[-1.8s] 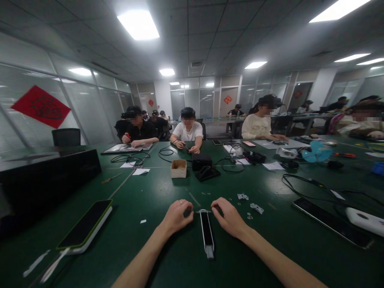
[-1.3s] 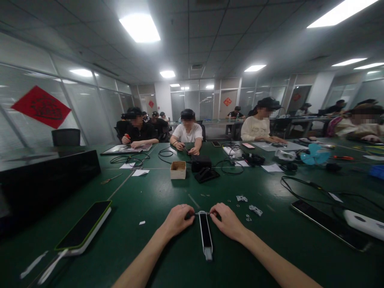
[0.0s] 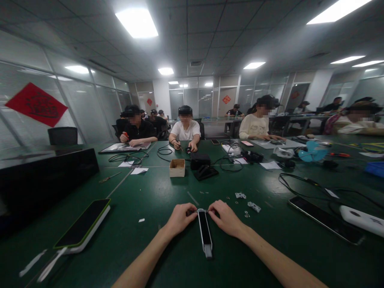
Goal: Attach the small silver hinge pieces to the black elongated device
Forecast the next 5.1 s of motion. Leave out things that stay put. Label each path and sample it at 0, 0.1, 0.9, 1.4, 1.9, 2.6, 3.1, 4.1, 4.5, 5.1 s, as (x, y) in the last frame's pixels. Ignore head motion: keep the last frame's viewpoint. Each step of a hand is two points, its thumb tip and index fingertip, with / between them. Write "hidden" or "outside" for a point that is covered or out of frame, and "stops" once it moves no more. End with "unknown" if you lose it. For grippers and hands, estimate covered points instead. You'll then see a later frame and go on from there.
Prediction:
left hand: (198, 214)/(198, 213) (198, 214)/(199, 213) (197, 214)/(198, 213) (197, 214)/(198, 213) (197, 215)/(198, 212) (195, 215)/(197, 211) (203, 220)/(205, 214) (195, 212)/(198, 211) (190, 213)/(192, 211) (192, 215)/(194, 213)
right hand: (210, 211)/(210, 214) (210, 211)/(210, 215) (210, 212)/(210, 214) (239, 201)/(239, 203) (237, 201)/(237, 203) (232, 199)/(234, 202) (208, 215)/(206, 218) (210, 211)/(208, 213) stops

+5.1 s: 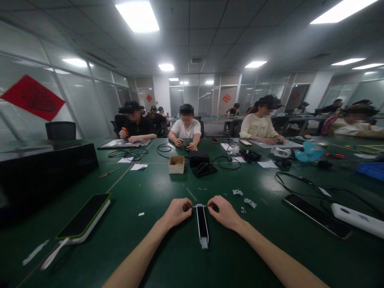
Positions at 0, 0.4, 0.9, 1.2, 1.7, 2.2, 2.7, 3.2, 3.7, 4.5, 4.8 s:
right hand: (210, 207)/(208, 208) (210, 207)/(208, 209) (225, 192)/(222, 191) (226, 197)/(223, 196) (224, 199)/(225, 202) (225, 204)/(226, 206) (219, 203)/(217, 202) (211, 205)/(206, 205) (210, 208)/(205, 207) stops

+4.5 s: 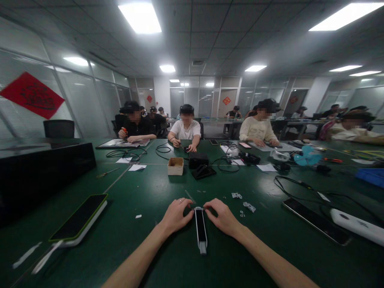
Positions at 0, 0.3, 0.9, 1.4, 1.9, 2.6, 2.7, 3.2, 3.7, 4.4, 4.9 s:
left hand: (192, 212)/(194, 206) (196, 213)/(199, 209) (200, 214)/(202, 213) (192, 211)/(192, 209) stops
right hand: (208, 211)/(204, 209) (208, 210)/(206, 211) (204, 213)/(204, 215) (207, 209)/(206, 209) (209, 210)/(207, 212) (209, 210)/(207, 211) (208, 210)/(206, 212) (209, 210)/(206, 212) (237, 195)/(236, 197) (248, 209)/(245, 211) (246, 216)/(244, 215)

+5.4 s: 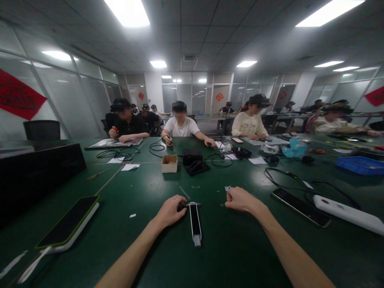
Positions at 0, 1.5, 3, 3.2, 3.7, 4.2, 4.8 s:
small silver hinge piece: (229, 189) (229, 189) (229, 189) (229, 189) (223, 185) (218, 182) (181, 202)
left hand: (185, 209)/(187, 205) (182, 203)/(185, 202) (186, 208)/(190, 202) (187, 207)/(191, 202) (186, 207)/(190, 201) (183, 201)/(186, 197) (180, 200)/(183, 201)
right hand: (229, 205)/(231, 205) (204, 201)/(202, 201) (202, 205)/(199, 207) (202, 205)/(199, 207) (219, 189)/(215, 188) (223, 186)/(219, 186) (205, 202)/(202, 201)

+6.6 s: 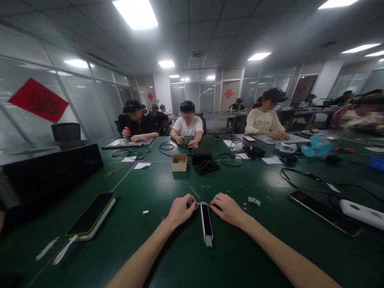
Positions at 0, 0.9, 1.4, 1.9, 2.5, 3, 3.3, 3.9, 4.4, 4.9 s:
small silver hinge piece: (254, 201) (254, 201) (254, 201) hidden hidden (242, 188) (232, 192) (209, 201) (209, 201) (211, 204)
right hand: (212, 206)/(210, 207) (212, 206)/(210, 206) (215, 200)/(213, 200) (247, 198)/(245, 197) (251, 201)/(246, 197) (246, 194)/(241, 191) (222, 200)/(214, 197) (214, 204)/(209, 206) (212, 204)/(207, 202) (211, 206)/(207, 204)

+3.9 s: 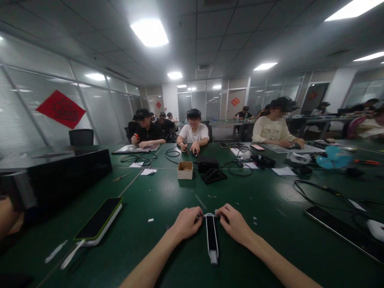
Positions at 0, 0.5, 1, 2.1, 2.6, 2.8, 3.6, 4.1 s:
right hand: (222, 216)/(217, 217) (220, 215)/(214, 213) (219, 218)/(214, 215) (219, 220)/(212, 217) (220, 218)/(213, 216) (221, 218)/(216, 212) (224, 215)/(218, 210) (240, 205)/(236, 204)

